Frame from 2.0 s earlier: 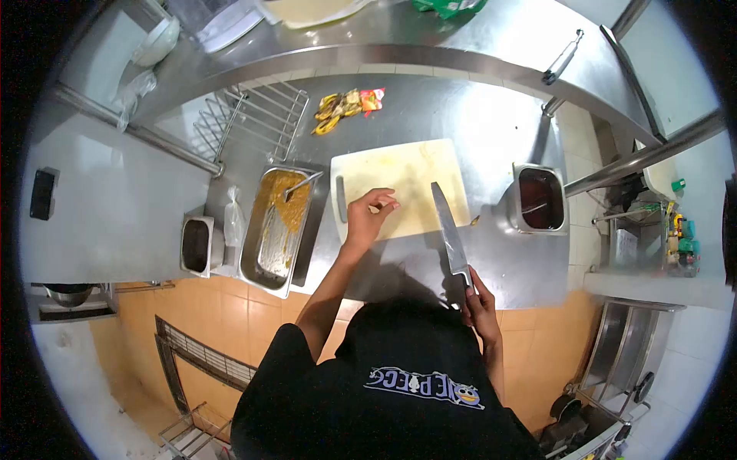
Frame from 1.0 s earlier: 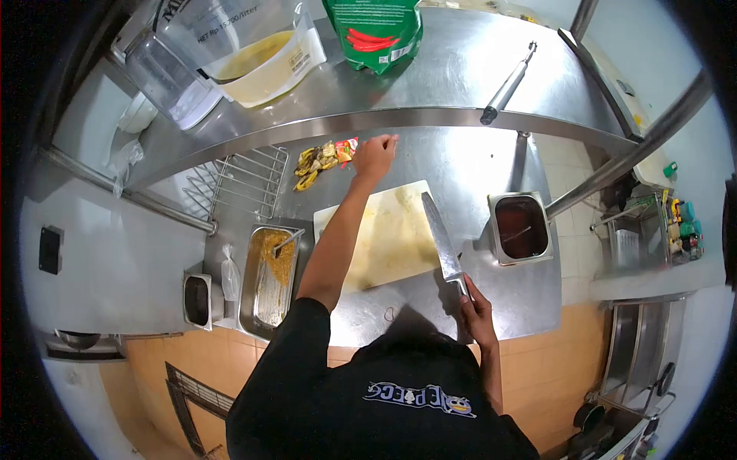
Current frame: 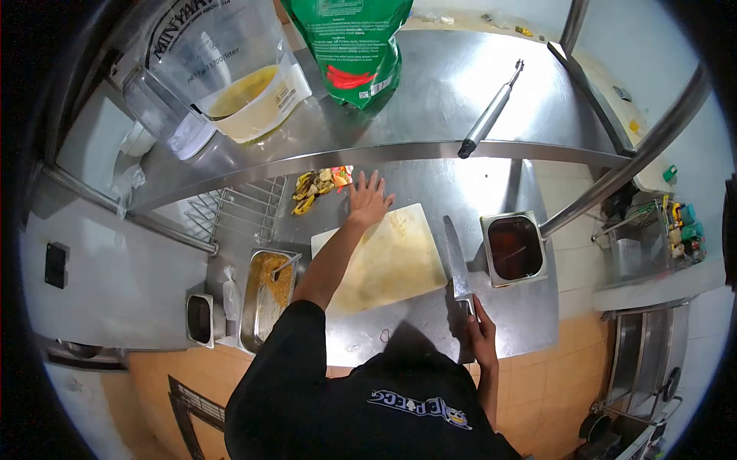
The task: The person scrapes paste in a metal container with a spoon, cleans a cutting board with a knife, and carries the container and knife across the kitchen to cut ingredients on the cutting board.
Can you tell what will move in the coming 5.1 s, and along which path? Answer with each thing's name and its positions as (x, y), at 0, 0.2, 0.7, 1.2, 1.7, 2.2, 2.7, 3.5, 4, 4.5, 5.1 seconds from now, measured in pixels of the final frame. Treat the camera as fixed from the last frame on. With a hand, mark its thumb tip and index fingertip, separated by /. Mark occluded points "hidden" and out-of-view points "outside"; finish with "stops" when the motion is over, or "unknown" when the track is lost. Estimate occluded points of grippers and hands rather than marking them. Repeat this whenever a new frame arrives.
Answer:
large kitchen knife: (458, 267) (447, 267) (437, 274) (449, 272) (430, 272) (417, 255) (420, 259) (424, 256) stops
left hand: (390, 194)/(380, 181) (391, 203)/(380, 185) (390, 214)/(378, 198) (383, 183)/(378, 182) (375, 173)/(371, 176) (402, 257)/(397, 230) (399, 235)/(390, 210) (409, 219)/(406, 219) (403, 213)/(400, 211) (398, 214)/(403, 213) (400, 216)/(404, 219)
right hand: (469, 316)/(472, 293) (462, 313)/(464, 292) (455, 323)/(456, 302) (461, 318)/(465, 298) (448, 316)/(449, 297) (433, 298)/(434, 278) (439, 306)/(440, 288) (442, 305)/(445, 282) (441, 305)/(443, 285) (446, 302)/(448, 284) (446, 304)/(449, 282)

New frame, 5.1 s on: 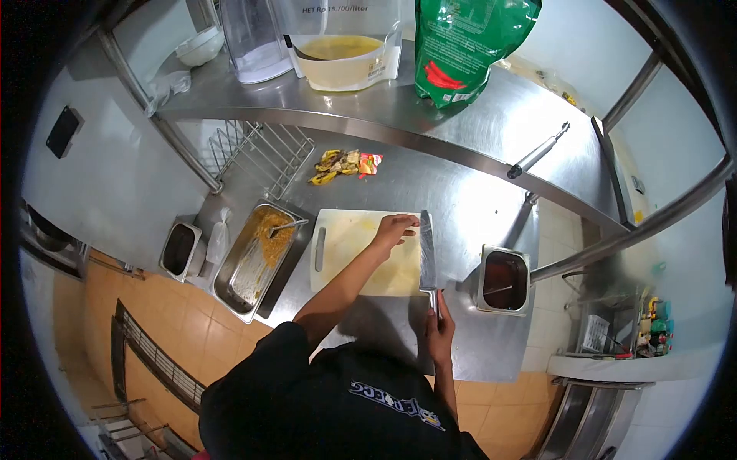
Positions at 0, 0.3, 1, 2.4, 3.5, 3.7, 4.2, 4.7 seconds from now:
large kitchen knife: (428, 261) (437, 263) (420, 264) (375, 278) (401, 292) (408, 299) (352, 260) (391, 255)
left hand: (416, 217)/(417, 222) (409, 205)/(392, 186) (378, 256)/(375, 250) (354, 254)/(341, 231) (350, 255)/(347, 236) (349, 254)/(346, 236) (341, 255)/(330, 235) (341, 252)/(337, 236)
right hand: (430, 311)/(439, 292) (437, 312)/(444, 295) (425, 311)/(434, 292) (387, 324)/(392, 297) (416, 339)/(418, 313) (422, 340)/(425, 318) (374, 303)/(368, 275) (402, 300)/(406, 271)

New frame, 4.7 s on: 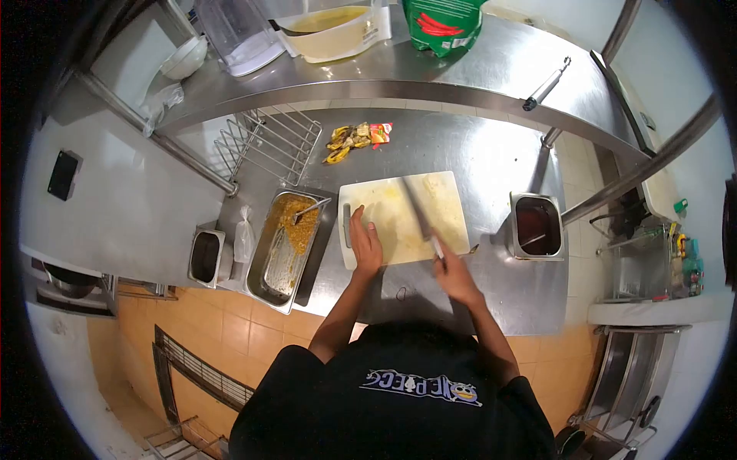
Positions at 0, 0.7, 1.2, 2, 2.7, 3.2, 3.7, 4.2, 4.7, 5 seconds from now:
large kitchen knife: (420, 216) (420, 251) (426, 235) (449, 239) (419, 248) (403, 247) (433, 219) (459, 217) (433, 245) (438, 244)
left hand: (369, 223)/(362, 208) (381, 231)/(376, 214) (385, 240)/(381, 221) (354, 232)/(357, 218) (355, 229)/(358, 216) (361, 230)/(363, 217) (360, 229)/(362, 218) (365, 230)/(363, 219) (422, 257)/(422, 228) (431, 256)/(431, 228)
right hand: (439, 260)/(438, 230) (446, 295)/(441, 267) (449, 282)/(445, 254) (464, 281)/(462, 258) (446, 289)/(442, 267) (430, 285)/(424, 261) (459, 257)/(455, 233) (474, 258)/(475, 232) (463, 286)/(465, 261) (472, 287)/(473, 263)

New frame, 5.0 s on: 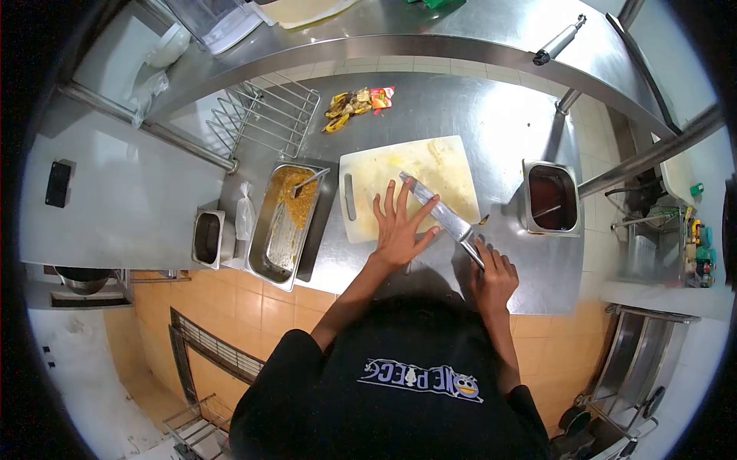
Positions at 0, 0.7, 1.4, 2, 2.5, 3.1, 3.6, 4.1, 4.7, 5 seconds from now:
large kitchen knife: (443, 215) (450, 212) (453, 215) (479, 213) (475, 220) (463, 219) (459, 222) (451, 222) stops
right hand: (480, 263)/(482, 238) (487, 262)/(486, 241) (493, 264)/(491, 245) (498, 263)/(506, 246) (496, 273)/(503, 260) (486, 271)/(491, 254) (481, 273)/(487, 257) (477, 271)/(483, 255) stops

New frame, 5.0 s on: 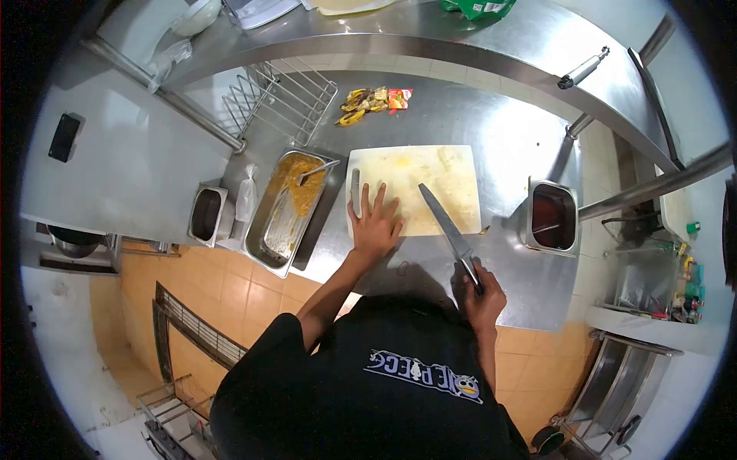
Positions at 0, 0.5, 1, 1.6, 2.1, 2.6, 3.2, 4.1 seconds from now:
left hand: (401, 220)/(395, 202) (406, 212)/(396, 190) (405, 217)/(395, 194) (411, 216)/(395, 190) (414, 206)/(398, 179) (412, 220)/(395, 191) (408, 224)/(395, 198) (409, 221)/(396, 192)

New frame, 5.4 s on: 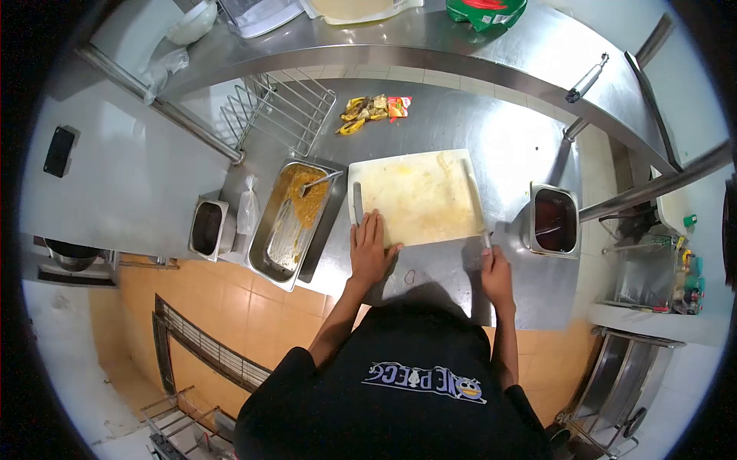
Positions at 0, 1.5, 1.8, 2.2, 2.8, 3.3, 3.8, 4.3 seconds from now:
large kitchen knife: (478, 207) (429, 203) (409, 199) (391, 216) (388, 206) (394, 204) stops
left hand: (399, 245)/(377, 215) (391, 243)/(389, 241) (331, 235)/(339, 224) (285, 253)/(289, 239) (262, 294)/(267, 292) (275, 273)/(276, 270) (278, 272)/(276, 270) (279, 279)/(277, 281)
right hand: (486, 250)/(486, 253) (433, 252)/(429, 253) (402, 245)/(402, 246) (378, 265)/(397, 251) (367, 255)/(383, 236) (383, 254)/(387, 237) stops

